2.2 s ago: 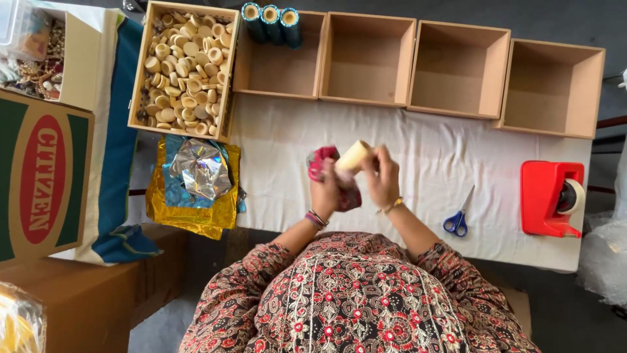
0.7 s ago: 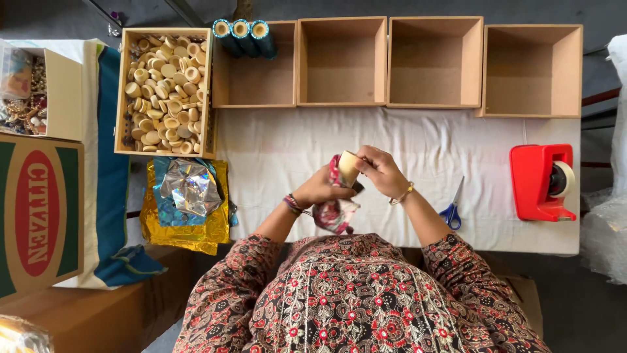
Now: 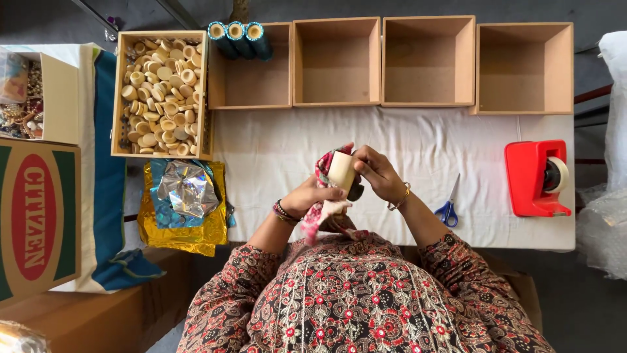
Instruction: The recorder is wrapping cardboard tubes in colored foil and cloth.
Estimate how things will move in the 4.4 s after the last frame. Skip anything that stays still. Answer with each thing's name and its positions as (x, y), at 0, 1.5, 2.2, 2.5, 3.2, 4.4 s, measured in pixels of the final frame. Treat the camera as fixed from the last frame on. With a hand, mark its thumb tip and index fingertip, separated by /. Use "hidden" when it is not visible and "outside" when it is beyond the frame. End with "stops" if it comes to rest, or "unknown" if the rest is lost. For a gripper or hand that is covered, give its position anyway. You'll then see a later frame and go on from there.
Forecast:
cardboard tube: (341, 173) (358, 165) (356, 163) (356, 163) (356, 163) hidden
red patterned cloth: (323, 196) (245, 133) stops
blue and silver foil sheet: hidden hidden hidden (186, 145) (321, 153) (349, 155)
blue and silver foil sheet: (187, 188) (182, 178) (174, 184) (171, 143) (252, 174) (137, 197)
left hand: (344, 195)/(346, 148) (188, 186)/(168, 192) (157, 185)/(156, 194) (215, 160)/(212, 166) (224, 168)/(227, 170) (136, 211)/(123, 202)
right hand: (355, 163)/(354, 166) (372, 151)/(376, 151) (375, 156)/(379, 150) (366, 157)/(369, 151) (355, 136)/(354, 131) (374, 134)/(374, 133)

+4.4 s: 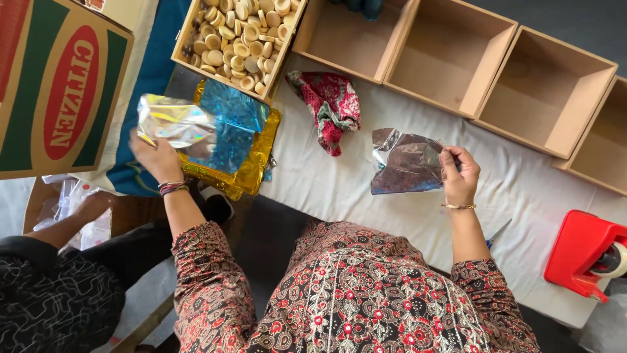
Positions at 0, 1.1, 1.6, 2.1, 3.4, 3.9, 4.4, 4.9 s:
cardboard tube: hidden (404, 179) (429, 196) (410, 182) (385, 175) (385, 174) (387, 170) (385, 169)
blue and silver foil sheet: (407, 162) (385, 142) (386, 189) (397, 155) (399, 147) stops
blue and silver foil sheet: (177, 124) (217, 123) stops
left hand: (168, 135)/(158, 121) (362, 130)/(363, 124) (397, 184)/(402, 177) (393, 136)/(396, 108) (365, 182)/(376, 168) (364, 199)/(379, 167) (367, 177)/(378, 158) (370, 176)/(378, 160)
right hand: (444, 152)/(443, 151) (409, 189)/(414, 163) (425, 208)/(434, 191) (407, 195)/(422, 178) (383, 202)/(380, 196) (382, 199)/(381, 194) (384, 183)/(391, 164) (386, 171)/(390, 168)

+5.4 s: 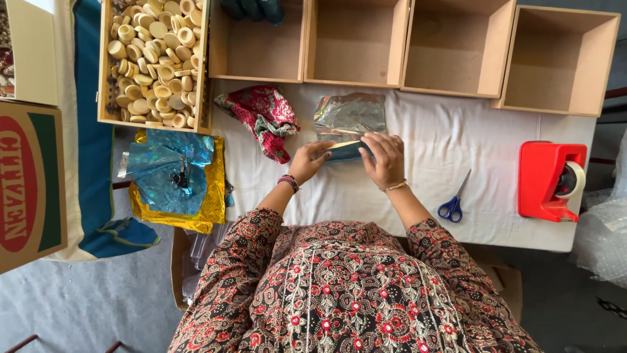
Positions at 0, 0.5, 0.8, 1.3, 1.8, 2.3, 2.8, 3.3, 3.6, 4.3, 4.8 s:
cardboard tube: (344, 147) (345, 149) (347, 150) (346, 145) (347, 145) (344, 150) (349, 148) (350, 148) (349, 148) (352, 157) (350, 155)
strip of clear tape: hidden hidden hidden hidden hidden hidden hidden (570, 211) (577, 228) (439, 181) (340, 147)
left hand: (329, 154)/(332, 142) (330, 158)/(333, 144) (323, 148)/(330, 138) (331, 159)/(335, 137) (332, 156)/(334, 138) (324, 167)/(326, 151) (328, 163)/(330, 146) (329, 164)/(331, 148) (328, 163)/(330, 147) (332, 162)/(331, 160) (336, 158)/(333, 150)
right hand: (363, 146)/(366, 137) (336, 170)/(332, 159) (339, 157)/(333, 145) (339, 149)/(338, 134) (343, 157)/(341, 135) (371, 159)/(377, 146) (577, 209)/(582, 207) (572, 217)/(571, 215) (569, 225)/(591, 225) (418, 180)/(417, 175) (348, 148)/(348, 147)

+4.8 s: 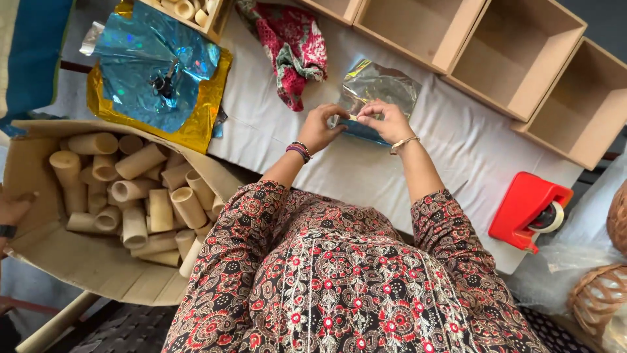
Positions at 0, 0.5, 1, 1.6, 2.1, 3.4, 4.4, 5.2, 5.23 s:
cardboard tube: (362, 129) (360, 131) (358, 131) (358, 132) (361, 130) (372, 113) (381, 103) (414, 122) (414, 123)
blue and silver foil sheet: (378, 100) (379, 101) (379, 101) (379, 104) (376, 109) (376, 110) (384, 104) (424, 115) (425, 116)
left hand: (345, 127)/(346, 118) (345, 130)/(344, 121) (346, 131)/(345, 122) (345, 128)/(345, 119) (335, 107)/(342, 101) (351, 110)/(356, 84) (358, 109)/(371, 86) (382, 145)/(388, 141) (383, 147)/(388, 142)
right hand: (359, 121)/(360, 119) (355, 123)/(355, 122) (352, 122)/(355, 116) (351, 145)/(356, 118) (353, 140)/(356, 119) (362, 115)/(364, 98) (375, 111)/(377, 92) (401, 153)/(403, 129) (399, 154)/(403, 131)

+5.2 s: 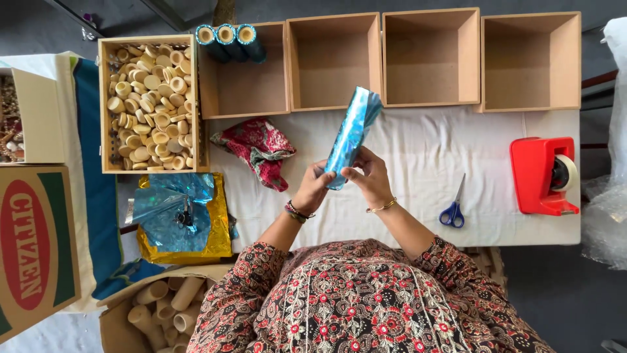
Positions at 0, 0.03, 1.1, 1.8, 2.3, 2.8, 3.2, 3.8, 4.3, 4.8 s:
cardboard tube: (348, 145) (348, 145) (351, 177) (354, 175) (351, 173) (346, 172) (328, 168) (342, 164) (341, 165) (339, 175)
blue and silver foil sheet: (353, 136) (353, 136) (348, 174) (352, 173) (350, 172) (345, 170) (328, 167) (342, 163) (341, 165) (339, 175)
left hand: (333, 173)/(343, 168) (335, 174)/(344, 168) (336, 172)/(337, 163) (337, 173)/(339, 150) (345, 171)/(351, 160) (346, 177)/(343, 162) (319, 166)/(321, 149) (185, 127)/(180, 128) (175, 132)/(171, 133) (324, 178)/(328, 161)
right hand: (343, 172)/(343, 153) (342, 174)/(343, 155) (346, 194)/(353, 167) (349, 191)/(354, 172) (349, 190)/(354, 173) (344, 190)/(346, 169) (328, 186)/(331, 164) (338, 180)/(349, 155) (341, 178)/(351, 150) (338, 193)/(342, 167)

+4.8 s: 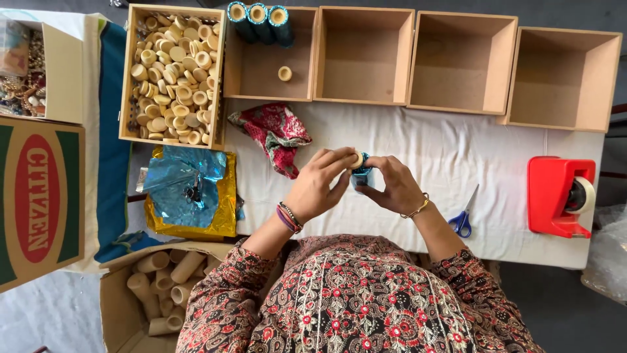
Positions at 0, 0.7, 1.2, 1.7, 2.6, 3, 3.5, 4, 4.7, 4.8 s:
cardboard tube: (362, 171) (380, 174) (376, 168) (380, 154) (370, 157) (368, 160) (370, 161) (373, 161) (381, 164) (382, 163)
blue and silver foil sheet: (362, 171) (380, 174) (376, 168) (380, 154) (370, 157) (368, 160) (370, 161) (373, 161) (381, 164) (382, 163)
round wooden cap: (356, 160) (379, 171) (379, 162) hidden hidden hidden hidden hidden hidden hidden
left hand: (348, 173)/(355, 156) (366, 186)/(379, 162) (369, 165)/(374, 152) (373, 179)/(365, 163) (360, 174)/(364, 173) (358, 176)/(362, 177) (358, 177)/(361, 177) (360, 179)/(363, 179) (368, 183)/(371, 182) (368, 183)/(372, 182)
right hand: (358, 189)/(366, 162) (373, 189)/(396, 157) (370, 188)/(395, 143) (385, 165)/(391, 135) (570, 211)/(574, 210) (564, 214)/(567, 214) (565, 219)/(585, 217) (564, 221)/(586, 225) (564, 221)/(571, 225) (565, 222)/(573, 227)

